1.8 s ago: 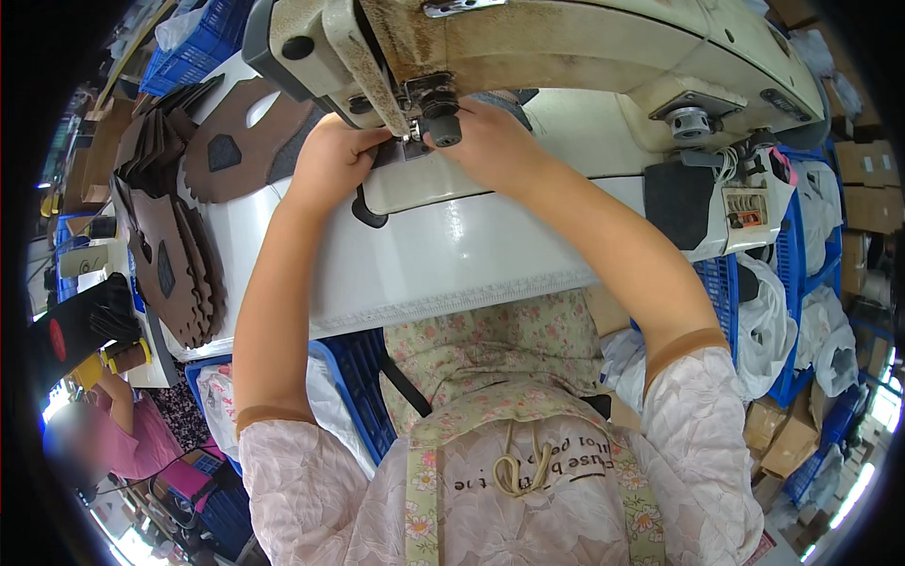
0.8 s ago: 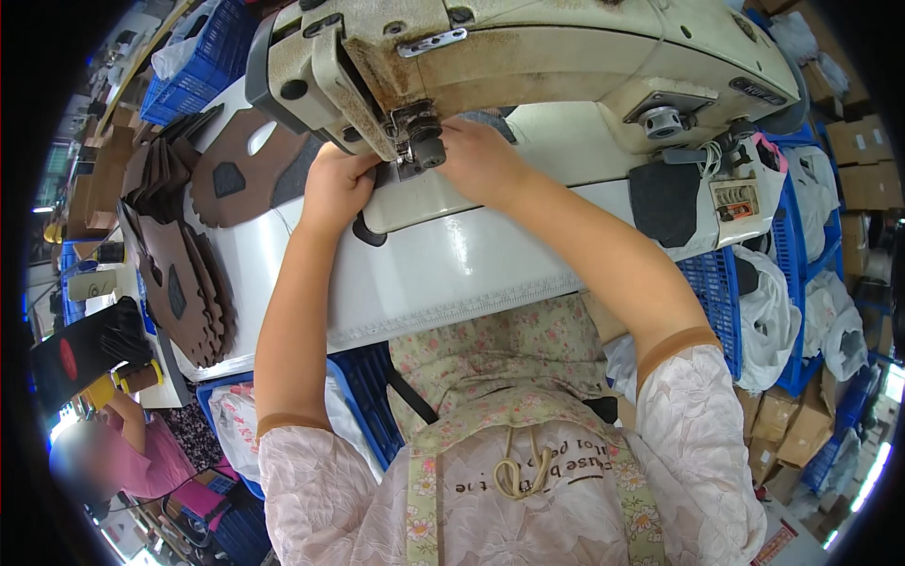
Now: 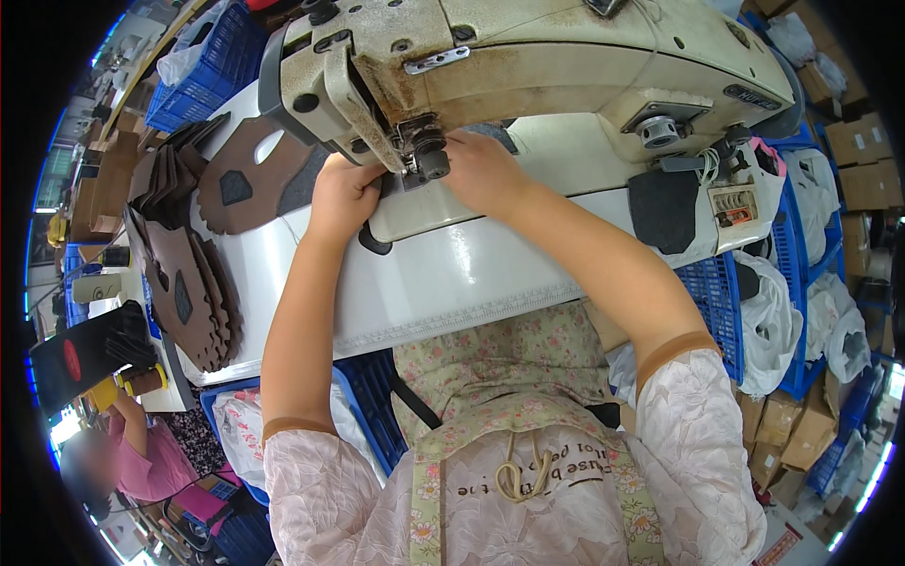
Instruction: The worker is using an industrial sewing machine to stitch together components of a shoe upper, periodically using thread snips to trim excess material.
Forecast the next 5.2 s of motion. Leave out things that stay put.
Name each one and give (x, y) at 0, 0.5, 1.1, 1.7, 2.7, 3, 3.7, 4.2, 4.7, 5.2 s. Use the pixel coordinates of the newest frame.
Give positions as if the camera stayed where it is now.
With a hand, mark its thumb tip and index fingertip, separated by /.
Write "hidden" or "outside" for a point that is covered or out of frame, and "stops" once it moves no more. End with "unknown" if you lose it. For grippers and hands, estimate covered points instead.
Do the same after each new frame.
brown shoe upper with dark patches: (297, 164) (296, 165) (295, 165) (296, 165) (299, 144) (308, 142) (308, 160) (306, 146) stops
orange-handled thread snips: (735, 216) (735, 216) (735, 216) (735, 216) (735, 216) (735, 216) (726, 216) (727, 224) (474, 269) (330, 227)
left hand: (366, 184)/(391, 160) (365, 185)/(390, 159) (366, 175)/(380, 150) (368, 180)/(382, 155) (378, 174)/(402, 143) (382, 176)/(397, 153) (353, 177)/(378, 146) (387, 158)/(389, 153) (396, 150)/(393, 148) (395, 151)/(396, 146)
right hand: (440, 174)/(435, 168) (437, 173)/(431, 165) (785, 135)/(794, 126) (770, 48)/(775, 69) (775, 80)/(771, 78) (804, 130)/(803, 118) (728, 218)/(725, 217) (739, 213)/(730, 208) (494, 218)/(476, 217) (350, 201)/(396, 112)

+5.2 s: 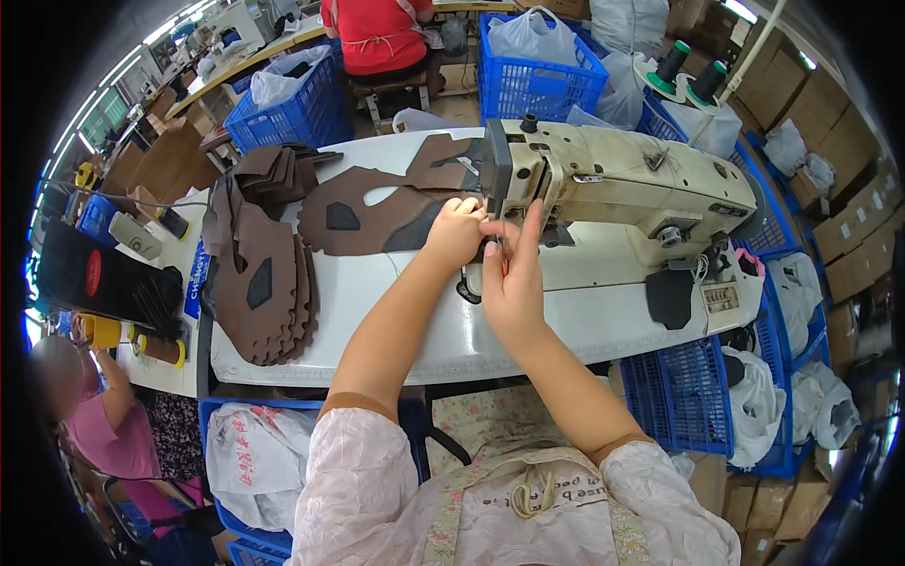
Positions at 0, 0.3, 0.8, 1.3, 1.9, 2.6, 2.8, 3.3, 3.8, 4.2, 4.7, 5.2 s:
brown shoe upper with dark patches: (412, 205) (413, 205) (414, 203) (415, 200) (403, 178) (401, 183) (404, 181) (404, 180) (373, 61) (237, 172) (360, 463) (365, 466)
orange-handled thread snips: (501, 252) (500, 243) (502, 247) (504, 264) (472, 274) (473, 234) (477, 234) (512, 308) (503, 316) (572, 384) (549, 375) (506, 418)
left hand: (485, 236)/(485, 232) (491, 234)/(494, 225) (490, 236)/(494, 219) (487, 232)/(488, 229) (456, 194)/(474, 175) (456, 191)/(470, 176) (455, 194)/(473, 177) (478, 191)/(478, 164) outside (164, 65)/(165, 64) (300, 421)/(283, 378) (314, 456)/(307, 418)
right hand: (490, 249)/(540, 201) (485, 225)/(547, 186) (480, 235)/(545, 194) (488, 263)/(498, 235) (470, 247)/(459, 251) (484, 210)/(474, 215) (487, 211)/(477, 214) (516, 293)/(485, 294) (506, 296)/(474, 300) (592, 375)/(538, 376) (515, 404)/(521, 319) (483, 439)/(480, 382)

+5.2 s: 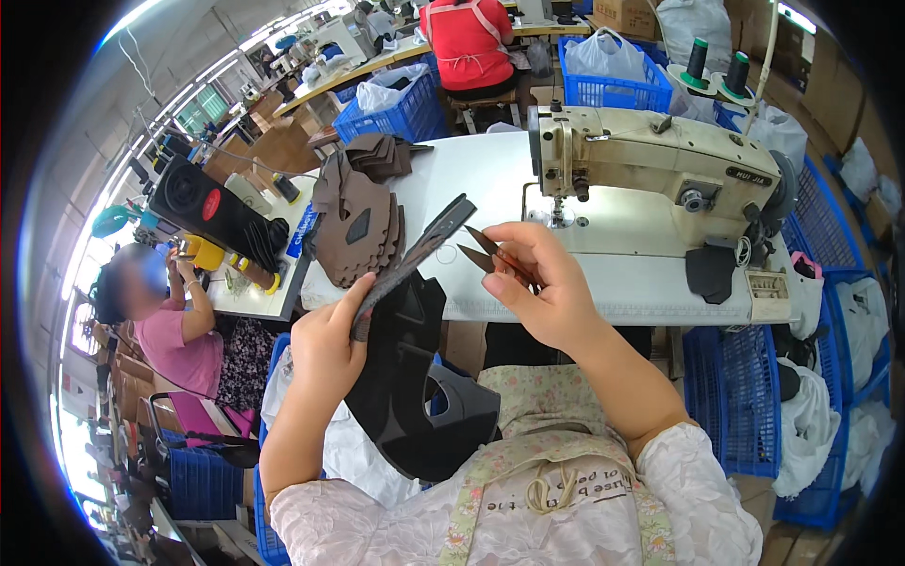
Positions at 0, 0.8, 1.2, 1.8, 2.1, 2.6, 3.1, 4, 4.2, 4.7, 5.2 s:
brown shoe upper with dark patches: (400, 333) (424, 320) (411, 324) (405, 327) (404, 326) (404, 327) (404, 328) (368, 300) (344, 276) (365, 267) (372, 279)
orange-handled thread snips: (499, 259) (522, 279) (509, 286) (489, 283) (494, 283) (473, 269) (471, 273) (496, 302) (497, 299) (467, 333) (477, 368)
left hand: (364, 316)/(368, 275) (366, 350)/(381, 290) (362, 345)/(373, 287) (365, 322)/(371, 288) (364, 321)/(369, 289) (366, 335)/(370, 284) (369, 329)/(370, 285) (319, 274)/(316, 256) (285, 231)/(288, 211) (312, 178)/(319, 158) (327, 171)/(343, 154)
right hand: (484, 282)/(486, 237) (510, 301)/(516, 272) (493, 305)/(509, 265) (466, 306)/(482, 262) (475, 302)/(496, 261) (465, 282)/(483, 255) (460, 285)/(478, 257) (480, 316)/(499, 284) (479, 315)/(495, 280) (470, 345)/(461, 318) (482, 378)/(469, 358)

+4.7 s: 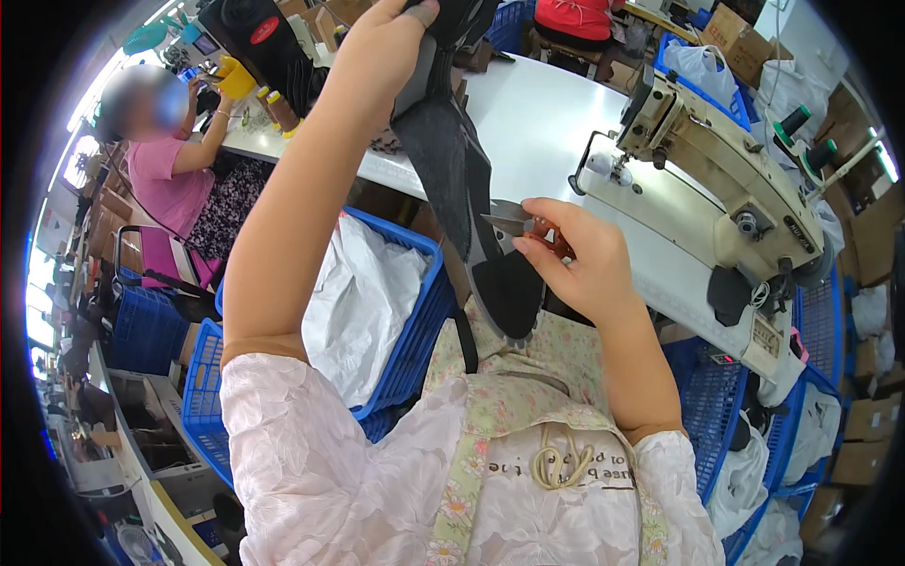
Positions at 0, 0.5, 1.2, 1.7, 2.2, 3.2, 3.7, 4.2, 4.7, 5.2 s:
brown shoe upper with dark patches: (436, 120) (443, 132) (445, 134) (456, 134) (243, 252) hidden hidden hidden hidden hidden
brown shoe upper with dark patches: (458, 44) (458, 44) (458, 44) (458, 44) (458, 44) (458, 44) (465, 34) outside (602, 124) (608, 161)
orange-handled thread snips: (526, 228) (515, 272) (503, 268) (489, 264) (577, 259) (515, 252) (600, 242) (613, 255) (750, 311) (769, 343)
left hand: (431, 6)/outside (461, 2)/outside (462, 6)/(478, 5) (478, 7)/(495, 11) (71, 282)/(93, 132) (438, 107)/(408, 81) (439, 100)/(415, 78) outside (451, 252)/(425, 185) (499, 296)/(466, 219)
right hand: (523, 243)/(528, 210) (516, 285)/(514, 256) (516, 283)/(510, 256) (522, 281)/(506, 266) (558, 285)/(582, 243) (512, 275)/(517, 243) (584, 260)/(597, 236) (595, 270)/(610, 247) (739, 319)/(749, 305) (750, 335)/(754, 328)

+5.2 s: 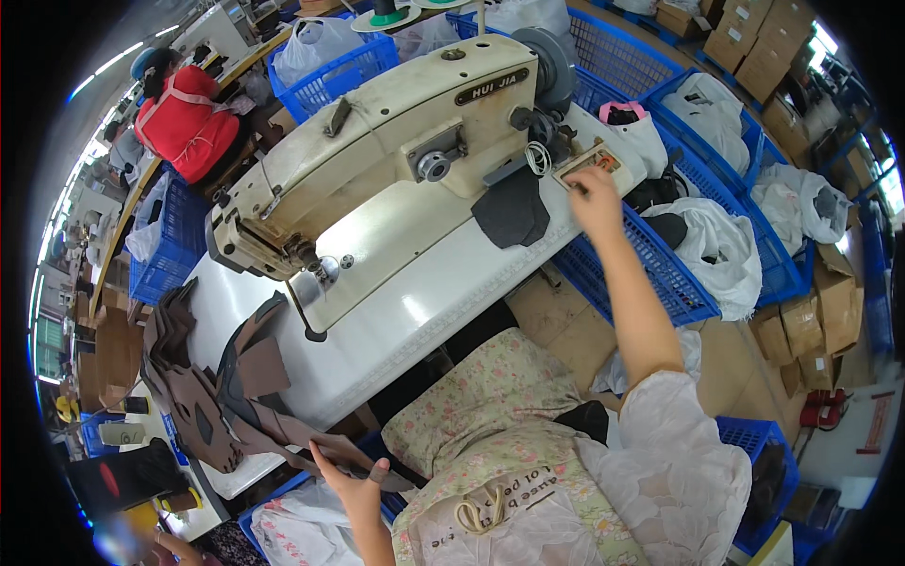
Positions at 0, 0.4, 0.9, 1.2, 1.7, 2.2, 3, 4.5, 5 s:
brown shoe upper with dark patches: (269, 413) (281, 413) (301, 418) (311, 413) (333, 405) (351, 355) (372, 355) (364, 360) (365, 356)
black fabric patch: (511, 214) (505, 213) (511, 240) (394, 423) (398, 437) (412, 354) (329, 349) (324, 326) (321, 322)
left hand: (387, 460)/(312, 441) (394, 460)/(322, 436) (352, 460)/(343, 437) (365, 453)/(361, 429) (380, 440)/(375, 417) (389, 346)/(400, 329) (337, 328)/(330, 310) (338, 333)/(334, 302) (335, 338)/(334, 304)
right hand: (573, 188)/(570, 179) (513, 219)/(541, 220) (523, 228)/(543, 241) (428, 419)/(436, 403) (408, 413)/(422, 397) (393, 296)/(396, 283) (384, 311)/(373, 275) (374, 320)/(366, 281) (374, 318)/(362, 281)

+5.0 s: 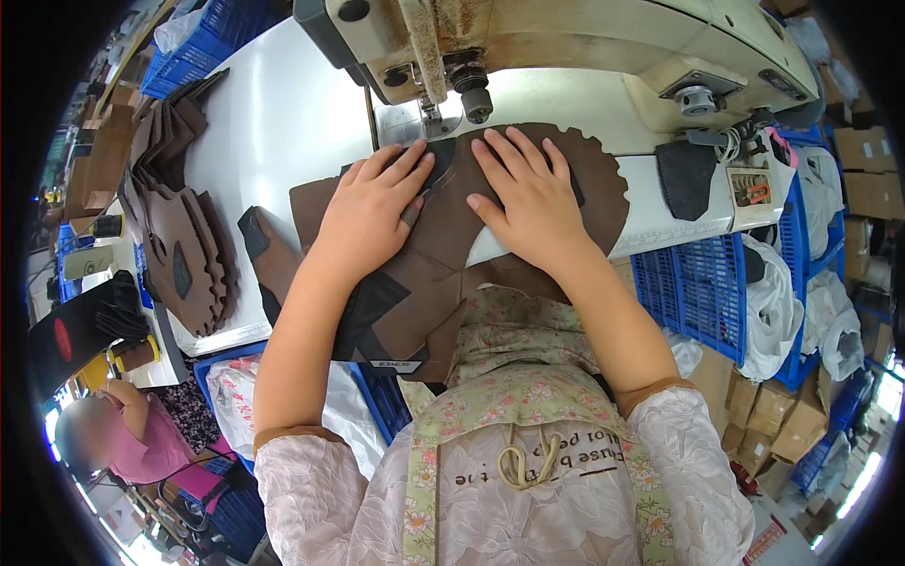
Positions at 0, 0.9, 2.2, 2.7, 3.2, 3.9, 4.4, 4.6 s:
brown shoe upper with dark patches: (438, 238) (427, 217) stops
black fabric patch: (410, 180) (397, 155) (399, 145) (401, 144) (402, 142) (394, 140) (385, 142) (386, 143)
left hand: (409, 201)/(429, 157) (388, 183)/(411, 136) (379, 179)/(406, 134) (373, 181)/(405, 134) (376, 178)/(405, 132) (376, 176)/(403, 133) (370, 198)/(409, 151) (371, 200)/(411, 151)
right hand: (477, 199)/(483, 146) (461, 168)/(465, 132) (452, 172)/(460, 135) (451, 171)/(457, 133) (452, 171)/(456, 132) (450, 170)/(455, 134) (454, 176)/(460, 142) (454, 175)/(459, 140)

